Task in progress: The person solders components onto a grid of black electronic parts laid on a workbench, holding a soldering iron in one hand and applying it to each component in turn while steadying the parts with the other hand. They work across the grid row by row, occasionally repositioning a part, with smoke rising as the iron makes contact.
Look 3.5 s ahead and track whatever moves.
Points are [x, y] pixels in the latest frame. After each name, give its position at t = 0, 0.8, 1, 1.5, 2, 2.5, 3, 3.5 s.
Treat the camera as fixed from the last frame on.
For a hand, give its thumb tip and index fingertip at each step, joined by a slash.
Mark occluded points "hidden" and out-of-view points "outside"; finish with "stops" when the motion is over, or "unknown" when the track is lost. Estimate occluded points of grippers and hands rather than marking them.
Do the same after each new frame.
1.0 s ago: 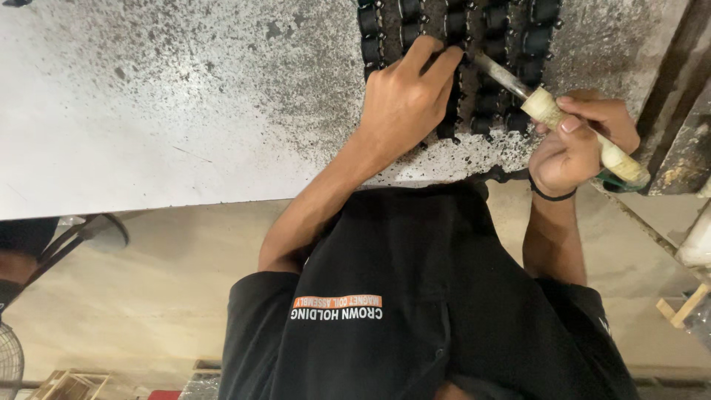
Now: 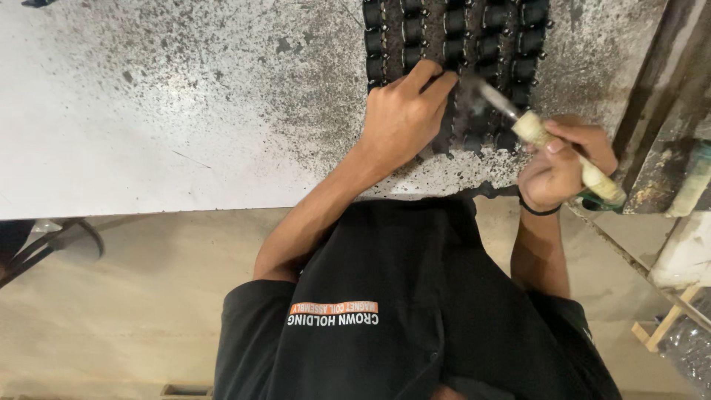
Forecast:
soldering iron with cream handle: [539, 136] [527, 135] [510, 146] [547, 119] [549, 105] [543, 109] [546, 105] [553, 82]
left hand: [442, 89]/[451, 73] [438, 91]/[446, 75] [439, 92]/[448, 73] [435, 60]/[462, 26] [446, 64]/[460, 45] [444, 67]/[455, 49] [444, 60]/[458, 39] [452, 20]/outside
right hand: [563, 143]/[558, 128] [547, 144]/[542, 129] [523, 152]/[523, 142] [565, 129]/[563, 114] [572, 109]/[567, 97] [570, 116]/[566, 103] [574, 108]/[571, 96] [570, 93]/[570, 75]

